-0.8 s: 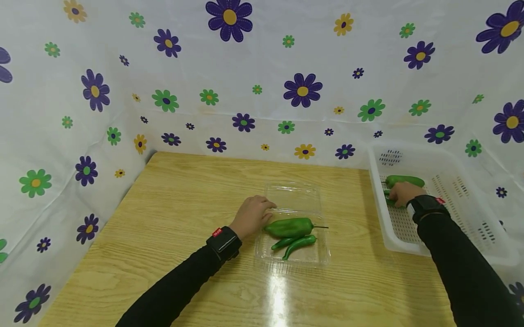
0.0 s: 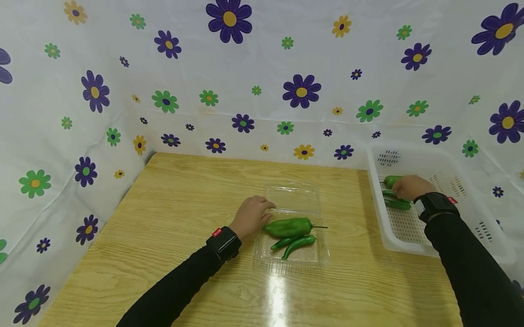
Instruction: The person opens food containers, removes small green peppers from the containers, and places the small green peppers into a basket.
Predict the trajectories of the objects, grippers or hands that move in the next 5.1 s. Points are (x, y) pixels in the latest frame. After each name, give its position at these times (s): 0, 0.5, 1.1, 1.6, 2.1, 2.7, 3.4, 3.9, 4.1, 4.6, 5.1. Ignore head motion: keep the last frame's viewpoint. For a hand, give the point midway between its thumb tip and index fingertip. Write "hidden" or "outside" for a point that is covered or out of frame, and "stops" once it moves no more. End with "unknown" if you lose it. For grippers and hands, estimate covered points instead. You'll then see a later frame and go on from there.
small curved green pepper: (299, 243) (299, 243) (299, 243) (294, 249) (295, 253) (290, 246) (290, 247) (291, 245) (291, 243) (315, 212) (380, 174)
right hand: (377, 192) (354, 179) (294, 237) (289, 245) (290, 248) (286, 244) (284, 242) (285, 241) (286, 238) (307, 210) (362, 178)

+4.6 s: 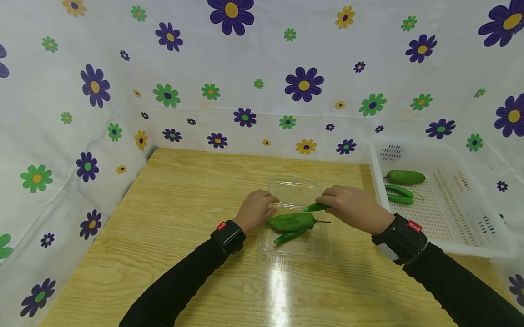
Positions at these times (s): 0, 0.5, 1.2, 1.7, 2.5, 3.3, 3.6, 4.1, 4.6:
small curved green pepper: (318, 207) (384, 168) (403, 188) (399, 194) (397, 206) (400, 206) (405, 207) stops
right hand: (310, 205) (365, 172) (391, 190) (387, 202) (384, 207) (384, 206) (383, 199) (344, 186) (285, 233)

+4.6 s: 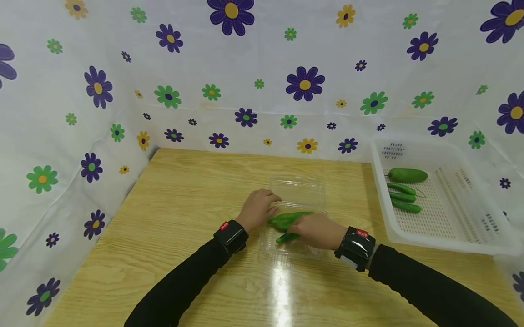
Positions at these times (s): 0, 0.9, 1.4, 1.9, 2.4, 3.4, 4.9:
small green pepper: (287, 237) (292, 245) (290, 243) (290, 236) (301, 223) (407, 191) (399, 214)
right hand: (286, 232) (286, 240) (286, 239) (282, 235) (292, 219) (396, 196) (388, 210)

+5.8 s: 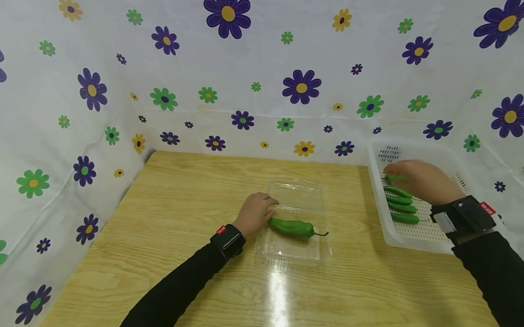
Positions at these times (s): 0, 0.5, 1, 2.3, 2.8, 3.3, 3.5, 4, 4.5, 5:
large green pepper with long stem: (292, 228) (292, 228) (292, 228) (285, 229) (285, 237) (285, 238) (284, 238) (288, 231) (302, 215) (329, 190)
right hand: (370, 179) (309, 202) (284, 221) (277, 227) (278, 231) (276, 233) (276, 233) (279, 228) (293, 214) (317, 190)

